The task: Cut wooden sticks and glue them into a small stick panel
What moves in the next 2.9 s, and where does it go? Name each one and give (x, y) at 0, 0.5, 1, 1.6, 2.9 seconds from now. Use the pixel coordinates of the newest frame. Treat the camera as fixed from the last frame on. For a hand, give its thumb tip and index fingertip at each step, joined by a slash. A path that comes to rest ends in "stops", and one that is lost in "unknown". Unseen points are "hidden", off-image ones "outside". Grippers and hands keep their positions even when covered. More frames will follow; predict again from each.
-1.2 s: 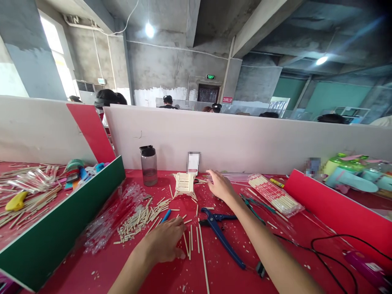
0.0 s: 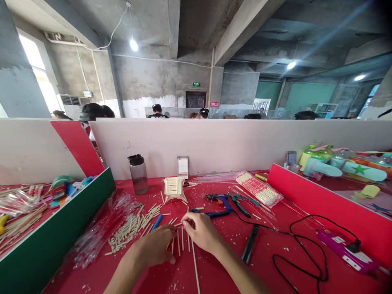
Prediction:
pair of short wooden sticks: (181, 241) (181, 241) (181, 241) (181, 241) (187, 223)
left hand: (173, 261)/(177, 243) (167, 262)/(177, 243) (171, 263)/(178, 241) (174, 256)/(180, 230) (187, 237)/(189, 210)

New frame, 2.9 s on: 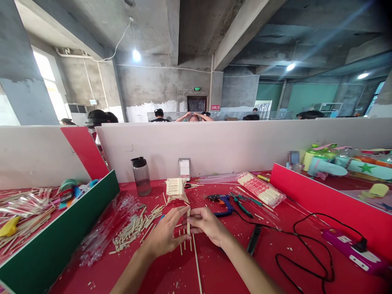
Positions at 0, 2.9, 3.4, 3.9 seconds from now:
pair of short wooden sticks: (189, 222) (183, 242) stops
left hand: (189, 236)/(190, 209) outside outside outside
right hand: (186, 219)/(184, 220) outside outside outside

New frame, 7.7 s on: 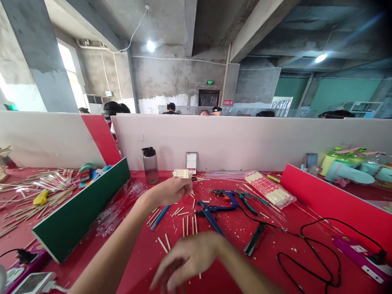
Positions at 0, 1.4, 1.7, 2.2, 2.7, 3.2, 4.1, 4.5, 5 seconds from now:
pair of short wooden sticks: (186, 226) (186, 226) (186, 226) (185, 221) (188, 218) stops
left hand: (180, 194)/(189, 198) (188, 239)/(193, 220) (189, 243)/(193, 221) (187, 233)/(191, 211) (190, 228)/(197, 205) (190, 226)/(195, 202) stops

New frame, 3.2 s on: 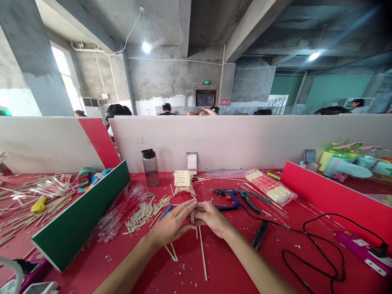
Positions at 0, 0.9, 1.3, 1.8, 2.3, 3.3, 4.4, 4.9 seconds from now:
left hand: (193, 228)/(198, 203) (192, 229)/(197, 204) (192, 228)/(196, 204) (193, 228)/(195, 202) (192, 227)/(190, 197) (184, 210)/(185, 210) (163, 200)/(170, 189) (192, 228)/(191, 197)
right hand: (190, 212)/(187, 211) (189, 212)/(186, 211) (189, 211)/(187, 209) (189, 213)/(189, 210) (190, 211)/(191, 209) (188, 218)/(192, 226) (189, 211)/(190, 209) (192, 209)/(191, 207)

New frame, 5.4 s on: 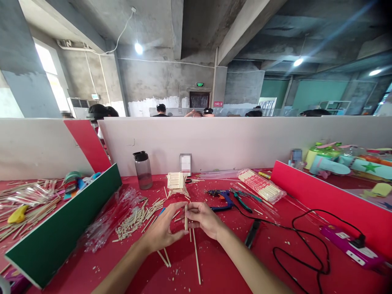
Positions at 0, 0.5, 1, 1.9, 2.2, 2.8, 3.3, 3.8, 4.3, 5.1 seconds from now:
blue hot glue gun: (224, 195) (224, 195) (222, 194) (214, 181) (206, 189) (201, 198) (200, 198) stops
pair of short wooden sticks: (186, 218) (186, 217) (179, 211) (177, 208) stops
left hand: (185, 231)/(186, 204) (185, 231)/(186, 205) (180, 222)/(180, 201) (177, 217)/(176, 197) stops
right hand: (185, 213)/(184, 211) (184, 213)/(185, 211) (218, 192)/(221, 192) (213, 192)/(214, 190) (205, 200)/(203, 199) (195, 202)/(197, 209) (194, 201)/(197, 210) (194, 203)/(198, 211) stops

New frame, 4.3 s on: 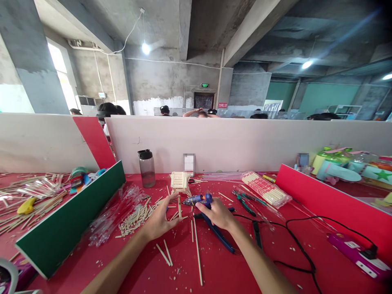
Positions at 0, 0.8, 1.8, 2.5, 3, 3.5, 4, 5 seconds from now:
blue hot glue gun: (203, 200) (203, 201) (202, 203) (205, 200) (206, 199) (206, 200) (211, 193) (221, 199)
right hand: (197, 204)/(201, 214) (198, 203)/(202, 213) (198, 208)/(199, 216) (199, 202)/(207, 213) (200, 201)/(205, 212) (201, 207)/(205, 211) (212, 202)/(213, 200) (222, 203)/(226, 200)

